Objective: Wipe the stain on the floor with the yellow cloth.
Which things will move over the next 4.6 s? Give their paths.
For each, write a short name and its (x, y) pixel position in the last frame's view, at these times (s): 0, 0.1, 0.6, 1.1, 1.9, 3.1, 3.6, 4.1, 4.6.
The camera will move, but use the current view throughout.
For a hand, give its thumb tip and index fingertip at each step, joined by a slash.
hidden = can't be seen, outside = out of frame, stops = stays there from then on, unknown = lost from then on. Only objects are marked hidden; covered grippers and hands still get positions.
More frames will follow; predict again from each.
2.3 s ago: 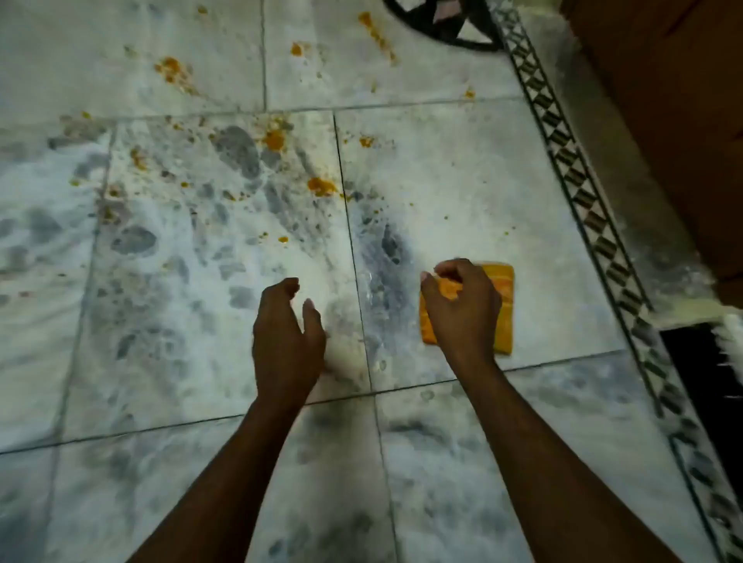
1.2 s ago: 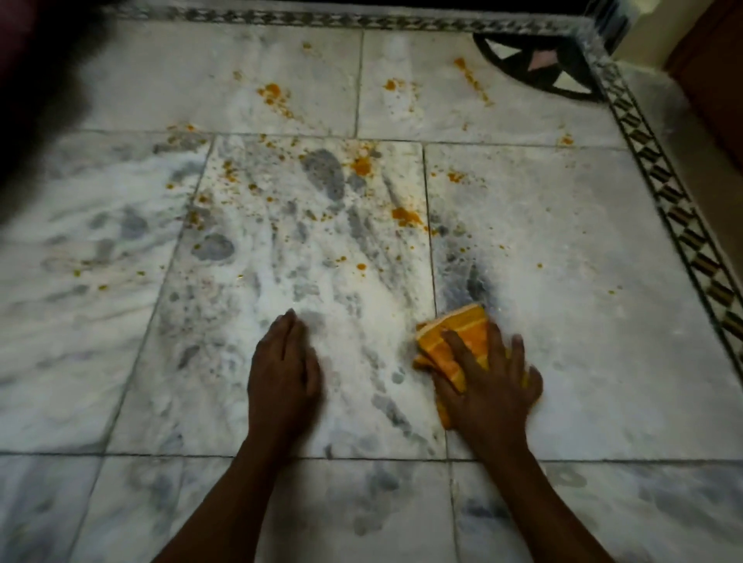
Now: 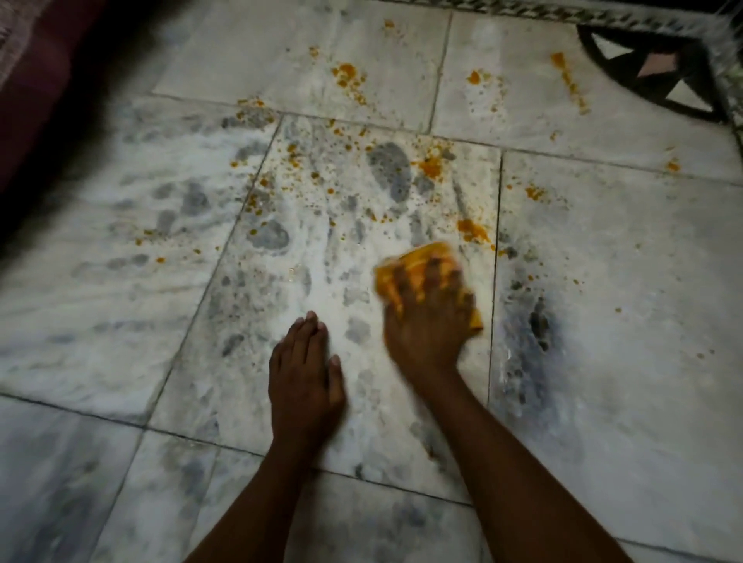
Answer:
yellow striped cloth: (425, 284) (402, 330) (348, 335) (335, 315) (206, 303) (174, 197) (170, 200) (167, 197) (183, 212)
left hand: (331, 358)/(320, 329) (320, 360)/(309, 336) (200, 366)/(167, 336) (201, 370)/(166, 337) (130, 347)/(104, 317) (90, 297)/(46, 278) (117, 301)/(55, 277) (122, 300)/(57, 279) (124, 299)/(56, 278)
right hand: (391, 302)/(407, 265) (376, 361)/(380, 316) (336, 371)/(337, 328) (320, 342)/(323, 302) (199, 344)/(183, 305) (166, 224)/(169, 193) (166, 231)/(165, 198) (173, 226)/(165, 196) (190, 248)/(173, 218)

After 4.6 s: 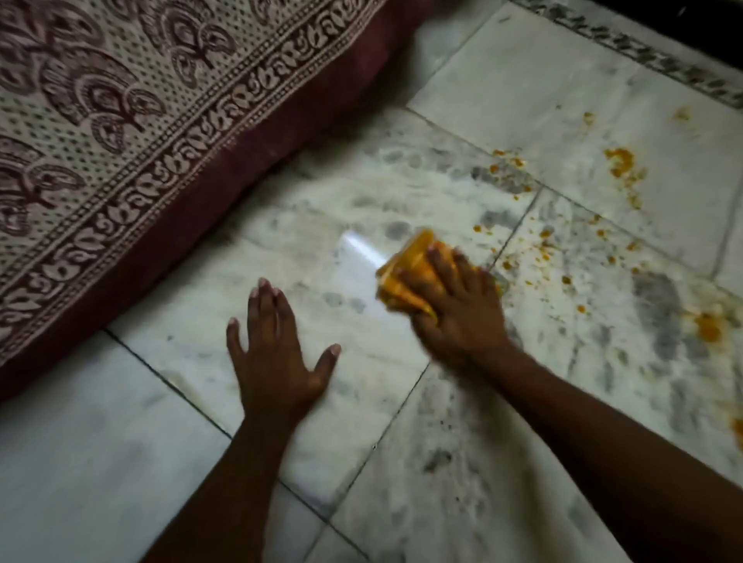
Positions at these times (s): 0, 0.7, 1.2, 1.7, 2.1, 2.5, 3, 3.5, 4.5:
yellow striped cloth: (427, 276) (470, 223) (496, 221) (498, 235) (501, 239) (451, 204) (432, 188) (462, 138) (468, 159)
left hand: (331, 345)/(273, 293) (403, 347)/(365, 286) (398, 346)/(365, 284) (382, 329)/(364, 279) (423, 274)/(384, 229) (425, 265)/(387, 222) (428, 262)/(377, 218) (428, 264)/(379, 219) (453, 220)/(405, 183)
right hand: (412, 314)/(405, 271) (429, 237)/(440, 208) (470, 241)/(475, 207) (481, 266)/(477, 230) (494, 272)/(484, 236) (436, 233)/(428, 198) (422, 221)/(408, 190) (437, 164)/(435, 136) (454, 186)/(444, 157)

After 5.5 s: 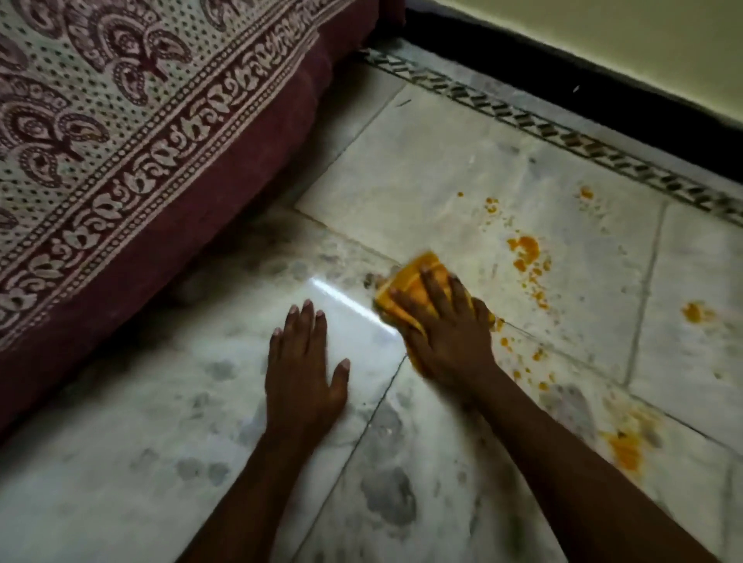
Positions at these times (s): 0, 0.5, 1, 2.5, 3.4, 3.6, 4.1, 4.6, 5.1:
yellow striped cloth: (425, 297) (478, 257) (472, 237) (421, 199) (500, 238) (521, 240) (515, 203) (507, 179) (558, 200)
left hand: (345, 357)/(318, 310) (404, 282)/(392, 237) (403, 278)/(386, 232) (403, 282)/(385, 235) (410, 271)/(401, 240) (453, 223)/(447, 206) (455, 219)/(456, 191) (456, 218)/(451, 186) (455, 219)/(449, 190)
right hand: (408, 323)/(404, 291) (456, 279)/(456, 246) (448, 255)/(453, 228) (404, 215)/(402, 196) (472, 249)/(478, 226) (495, 245)/(503, 223) (501, 221)/(497, 199) (490, 195)/(489, 174) (541, 212)/(546, 196)

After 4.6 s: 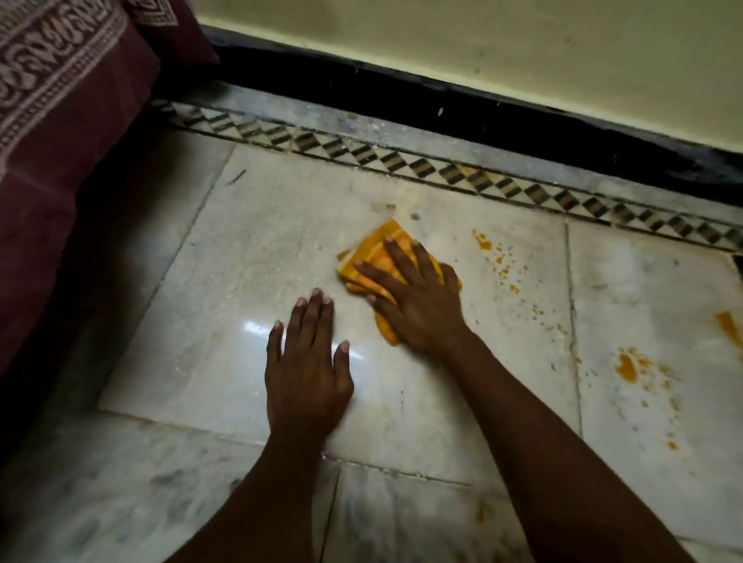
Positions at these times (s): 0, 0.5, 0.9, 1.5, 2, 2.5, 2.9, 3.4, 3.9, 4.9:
yellow striped cloth: (388, 269) (454, 274) (437, 297) (464, 326) (482, 354) (483, 412) (436, 473) (437, 511) outside outside
left hand: (338, 345)/(321, 300) (336, 348)/(319, 305) (338, 349)/(322, 306) (338, 348)/(321, 305) (338, 349)/(322, 305) (338, 354)/(324, 311) (338, 420)/(333, 375) (350, 489)/(347, 430) (346, 522)/(338, 454) outside
right hand: (373, 298)/(365, 265) (439, 297)/(440, 268) (422, 327)/(419, 292) (448, 347)/(453, 311) (465, 381)/(466, 345) (455, 437)/(467, 394) (406, 505)/(416, 458) (399, 545)/(407, 492) outside outside

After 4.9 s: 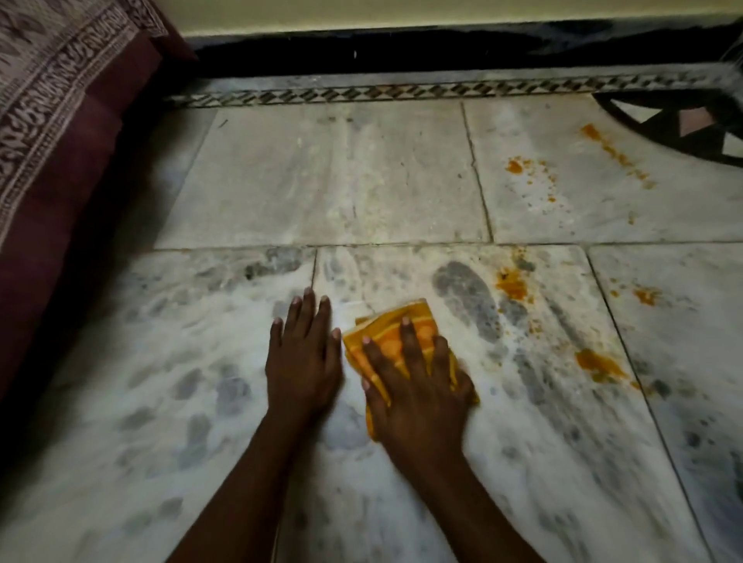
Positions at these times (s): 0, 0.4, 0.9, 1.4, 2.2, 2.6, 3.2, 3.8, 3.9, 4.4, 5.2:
yellow striped cloth: (399, 351) (407, 343) (394, 398) (418, 406) (552, 357) (622, 357) (593, 428) (620, 438) (658, 408) (627, 378) (540, 346)
left hand: (334, 331)/(323, 300) (337, 341)/(320, 308) (334, 366)/(323, 329) (340, 374)/(324, 337) (441, 336)/(417, 301) (447, 336)/(416, 301) (468, 336)/(435, 300) (464, 341)/(433, 305) (462, 342)/(435, 306) (437, 311)/(419, 270) (431, 310)/(415, 274)
right hand: (372, 383)/(375, 344) (369, 359)/(382, 320) (358, 428)/(368, 379) (382, 439)/(391, 391) (503, 362)/(524, 326) (572, 355)/(600, 323) (554, 454)/(566, 409) (579, 462)/(598, 419) (602, 400)/(637, 371) (573, 381)/(600, 349) (513, 374)/(520, 334)

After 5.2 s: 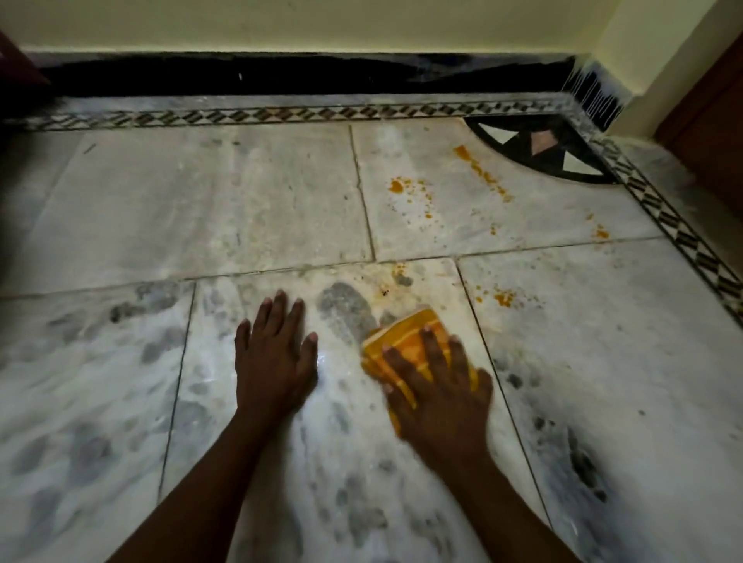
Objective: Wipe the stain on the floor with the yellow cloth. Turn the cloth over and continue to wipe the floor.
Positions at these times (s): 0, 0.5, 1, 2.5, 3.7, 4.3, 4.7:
yellow striped cloth: (412, 358) (401, 324) (404, 291) (506, 399) (603, 544) outside outside
left hand: (312, 334)/(298, 299) (306, 308)/(293, 271) (312, 314)/(294, 275) (348, 411)/(324, 362) (519, 489)/(556, 528) outside outside/(514, 489)
right hand: (390, 388)/(395, 349) (378, 346)/(388, 311) (376, 302)/(394, 272) (478, 416)/(485, 377) (677, 558)/(611, 464) outside/(664, 498) outside/(619, 540)

